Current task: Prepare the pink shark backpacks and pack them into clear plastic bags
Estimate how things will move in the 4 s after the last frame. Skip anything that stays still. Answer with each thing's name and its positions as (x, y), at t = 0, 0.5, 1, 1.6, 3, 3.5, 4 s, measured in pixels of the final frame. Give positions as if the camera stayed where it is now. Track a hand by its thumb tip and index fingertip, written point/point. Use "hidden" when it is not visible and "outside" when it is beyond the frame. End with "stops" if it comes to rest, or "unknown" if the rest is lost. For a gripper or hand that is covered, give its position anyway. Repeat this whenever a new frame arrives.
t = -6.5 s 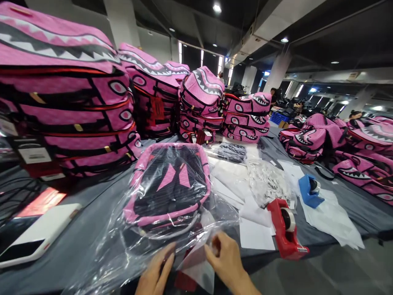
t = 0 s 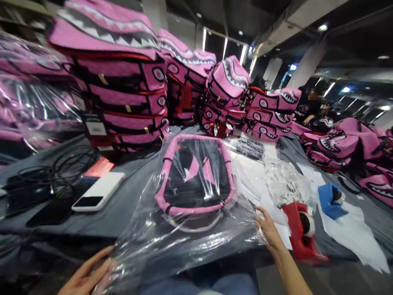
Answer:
clear plastic bag: (187, 209) (188, 197) (193, 190) (191, 193) hidden hidden (195, 182)
strip of clear tape: hidden hidden hidden hidden (318, 253) (318, 252) (252, 229)
right hand: (253, 211)/(253, 211) (256, 213)/(258, 219) (253, 199)/(247, 200) (254, 198)/(247, 199) (328, 245)/(324, 254) (324, 253)/(320, 260) (251, 226)/(248, 232)

